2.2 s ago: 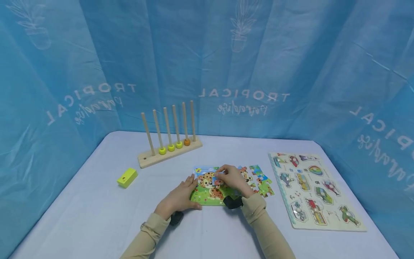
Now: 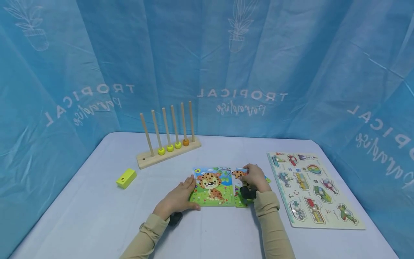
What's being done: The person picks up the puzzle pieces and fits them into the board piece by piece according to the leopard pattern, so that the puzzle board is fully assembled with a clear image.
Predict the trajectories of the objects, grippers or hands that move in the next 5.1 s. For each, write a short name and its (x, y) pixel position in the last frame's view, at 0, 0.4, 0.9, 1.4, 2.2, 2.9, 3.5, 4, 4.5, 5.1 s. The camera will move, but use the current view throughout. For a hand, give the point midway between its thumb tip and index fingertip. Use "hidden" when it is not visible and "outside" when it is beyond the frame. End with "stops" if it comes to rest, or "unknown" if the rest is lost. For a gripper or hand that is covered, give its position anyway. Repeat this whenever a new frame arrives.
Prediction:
leopard forehead puzzle piece: (239, 174) (236, 170) (217, 175) (211, 176) stops
blue corner puzzle piece with leaves: (255, 170) (255, 170) (255, 170) (255, 170) (255, 170) (255, 170) (254, 169) (253, 168) (253, 170) (228, 173)
right hand: (237, 173) (235, 165) (218, 167) (208, 169) (210, 170) (217, 164) (246, 160) (247, 165) (246, 166) (229, 164)

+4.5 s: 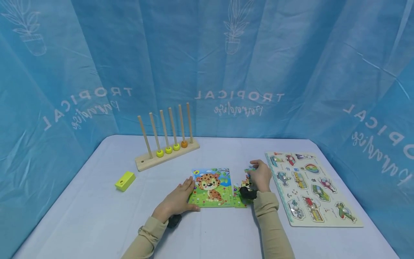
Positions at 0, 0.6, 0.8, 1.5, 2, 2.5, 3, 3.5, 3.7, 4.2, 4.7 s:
blue corner puzzle piece with leaves: (251, 170) (227, 174) (223, 176) stops
leopard face puzzle piece: (248, 186) (248, 186) (248, 186) (248, 186) (248, 186) (248, 186) (248, 186) (247, 187) (254, 180) (241, 174) (213, 182)
right hand: (244, 166) (228, 165) (223, 166) (216, 169) (212, 174) (221, 171) (241, 181) (240, 185) (244, 181) (231, 174) (208, 178)

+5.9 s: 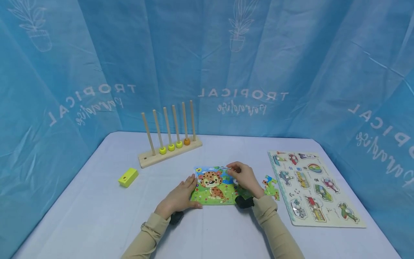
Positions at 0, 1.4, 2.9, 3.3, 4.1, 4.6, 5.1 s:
leopard cheek puzzle piece: hidden (235, 171) (204, 182) (203, 183) stops
blue and green puzzle piece: (269, 181) (269, 181) (269, 181) (269, 181) (268, 178) (262, 175) (263, 179)
right hand: (223, 170) (232, 169) (203, 179) (204, 177) (261, 178) (252, 173) (255, 180)

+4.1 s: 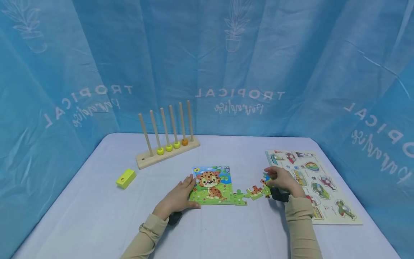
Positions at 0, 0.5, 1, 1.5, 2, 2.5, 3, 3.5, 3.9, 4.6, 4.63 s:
blue and green puzzle piece: (267, 177) (260, 174) (261, 178) (265, 174) (230, 180) (224, 179) (224, 181) stops
green puzzle piece with leopard tail: (266, 191) (266, 191) (266, 191) (266, 191) (266, 191) (266, 191) (266, 191) (266, 191) (266, 191) (254, 180) (254, 179)
right hand: (260, 177) (250, 173) (254, 179) (253, 175) (230, 171) (216, 179) (214, 180) (232, 174) (244, 181) (248, 179) (249, 178)

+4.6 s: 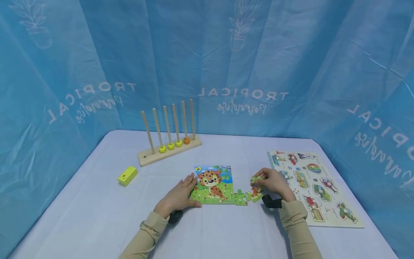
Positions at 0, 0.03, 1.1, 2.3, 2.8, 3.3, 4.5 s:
green puzzle piece with leopard tail: (256, 181) (256, 180) (226, 191) (227, 196) stops
green puzzle piece with leopard body: (255, 194) (255, 194) (255, 194) (256, 193) (259, 180) (252, 173) (216, 190)
right hand: (250, 179) (250, 178) (219, 187) (248, 187) (251, 182) (246, 172) (208, 189)

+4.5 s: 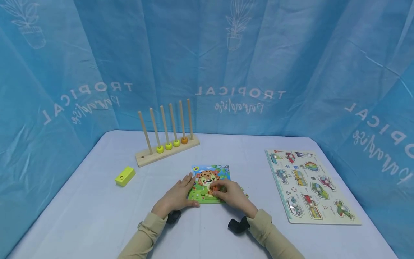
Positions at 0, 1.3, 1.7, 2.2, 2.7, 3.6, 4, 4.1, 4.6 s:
green grass corner puzzle piece: (240, 195) (240, 195) (240, 195) (241, 193) (243, 172) (201, 189) (201, 189) (201, 189) (197, 194)
right hand: (206, 189) (215, 184) (229, 179) (235, 190) (236, 174) (200, 187) (198, 183) (197, 181) (197, 194)

